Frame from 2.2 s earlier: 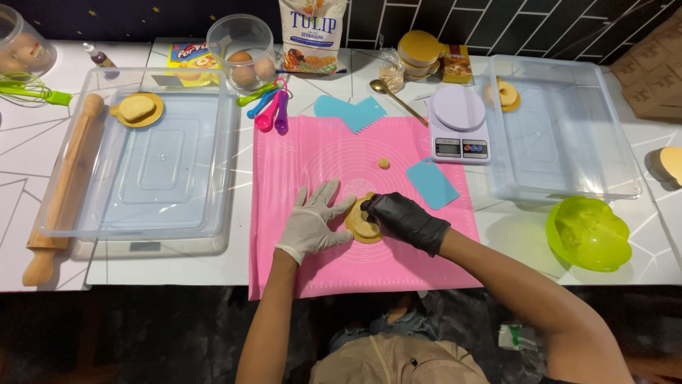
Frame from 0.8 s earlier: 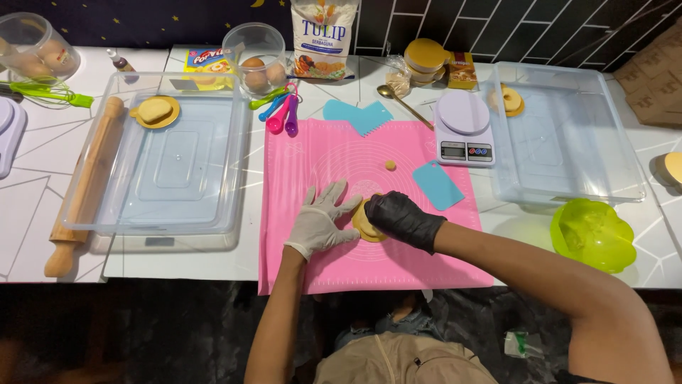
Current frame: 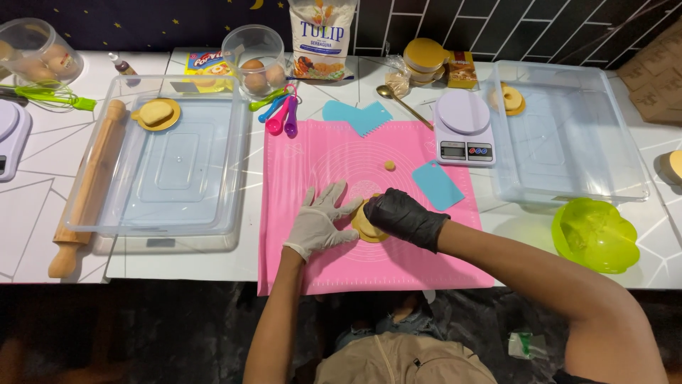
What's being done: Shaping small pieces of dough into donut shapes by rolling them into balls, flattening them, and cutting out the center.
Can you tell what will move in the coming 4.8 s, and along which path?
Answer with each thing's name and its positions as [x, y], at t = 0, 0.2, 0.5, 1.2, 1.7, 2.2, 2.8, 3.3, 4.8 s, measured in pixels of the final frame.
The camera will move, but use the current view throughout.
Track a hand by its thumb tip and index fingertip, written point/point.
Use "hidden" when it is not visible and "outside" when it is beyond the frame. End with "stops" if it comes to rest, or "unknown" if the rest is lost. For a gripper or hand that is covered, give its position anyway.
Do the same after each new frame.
small metal cylinder cutter: hidden [369, 217] [374, 218] [377, 191] [418, 181] [423, 184] [422, 183] [419, 169] [411, 157]
left hand: [360, 237]/[362, 197] [360, 238]/[362, 199] [362, 237]/[363, 198] [360, 239]/[362, 198] [384, 197]/[383, 185] [422, 177]/[423, 179] [420, 180]/[422, 184] [421, 188]/[416, 184] [368, 244]/[351, 202]
right hand: [370, 201]/[385, 205] [365, 211]/[380, 211] [365, 220]/[381, 207] [383, 197]/[383, 184] [421, 189]/[430, 175] [431, 204]/[445, 190] [431, 188]/[425, 169] [413, 168]/[417, 164] [390, 206]/[385, 213]

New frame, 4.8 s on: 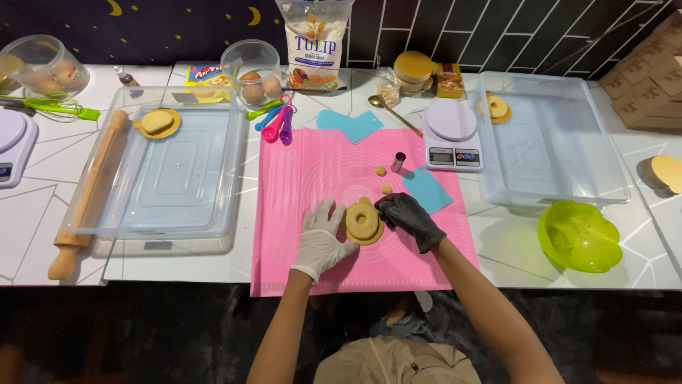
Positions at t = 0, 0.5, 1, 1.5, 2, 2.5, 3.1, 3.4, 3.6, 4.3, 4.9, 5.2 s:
dough ring: [362, 220] [361, 221] [355, 217] [359, 216] [523, 123] [504, 143] stops
round gold cake board: [363, 225] [362, 225] [356, 222] [360, 220] [522, 129] [506, 148] stops
left hand: [359, 246]/[343, 205] [358, 247]/[342, 205] [362, 244]/[339, 210] [362, 246]/[339, 213] [320, 216]/[335, 208] [318, 222]/[333, 211] [316, 222]/[331, 212] [317, 223]/[332, 212] [318, 223]/[333, 211] [323, 223]/[336, 208] [173, 129]/[179, 124] [127, 147]/[138, 152]
right hand: [380, 209]/[376, 217] [364, 196]/[370, 201] [363, 190]/[358, 184] [375, 220]/[374, 207] [531, 133]/[531, 127] [510, 160]/[514, 149] [511, 162]/[510, 149] [519, 142]/[520, 145] [512, 148]/[522, 145] [376, 223]/[377, 221] [367, 238]/[371, 233] [370, 231]/[374, 234]

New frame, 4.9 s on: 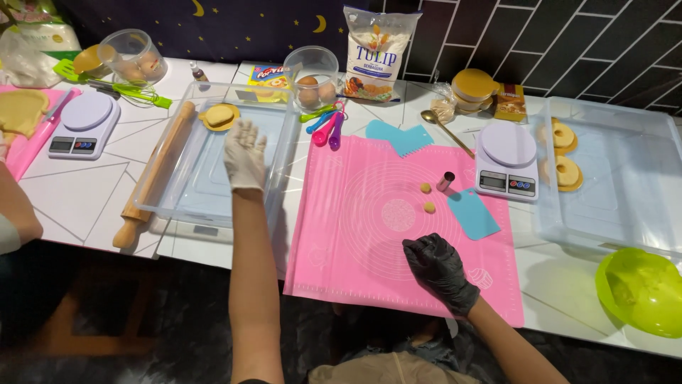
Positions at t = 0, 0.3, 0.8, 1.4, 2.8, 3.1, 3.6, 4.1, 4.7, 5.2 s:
lump of dough: [218, 114] [218, 114] [227, 105] [231, 100] [397, 222] [394, 221] [412, 211] [420, 203] [408, 177] [416, 182]
round gold cake board: [221, 118] [221, 118] [230, 109] [236, 105] [393, 227] [391, 229] [398, 228] stops
left hand: [236, 123]/[241, 119] [192, 134]/[199, 140] [212, 121]/[208, 115] [232, 121]/[222, 110] [386, 241]/[373, 204] [386, 242]/[371, 206] [386, 237]/[375, 204] [390, 172]/[390, 161] [383, 147]/[385, 145] [382, 147]/[385, 145]
right hand: [405, 252]/[409, 248] [410, 246]/[413, 250] [414, 245]/[405, 236] [411, 243]/[407, 238] [385, 237]/[404, 219] [382, 233]/[391, 208] [428, 187]/[406, 193] [433, 170]/[419, 200] [425, 160]/[408, 155] [428, 153]/[417, 181]

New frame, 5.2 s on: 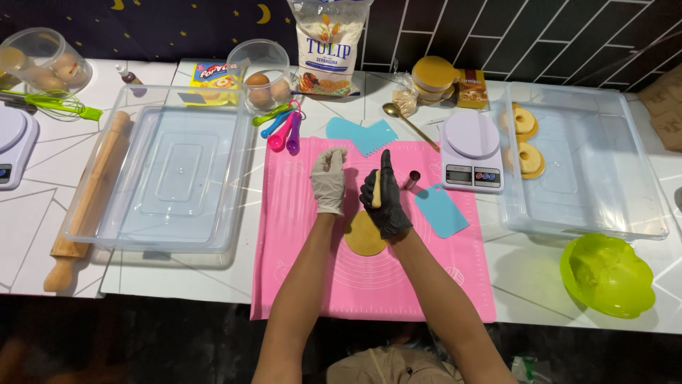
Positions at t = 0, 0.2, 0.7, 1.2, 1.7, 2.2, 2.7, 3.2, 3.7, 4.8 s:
lump of dough: [376, 189] [378, 190] [380, 187] [381, 201] [376, 188] [383, 197] [376, 184] [382, 202] [376, 181] [379, 187]
right hand: [388, 154]/[379, 184] [393, 154]/[379, 185] [389, 164]/[373, 160] [399, 163]/[380, 192] [385, 166]/[370, 160] [397, 165]/[382, 184] [385, 168]/[370, 162] [392, 170]/[387, 189] [389, 164]/[372, 159] [394, 164]/[379, 161]

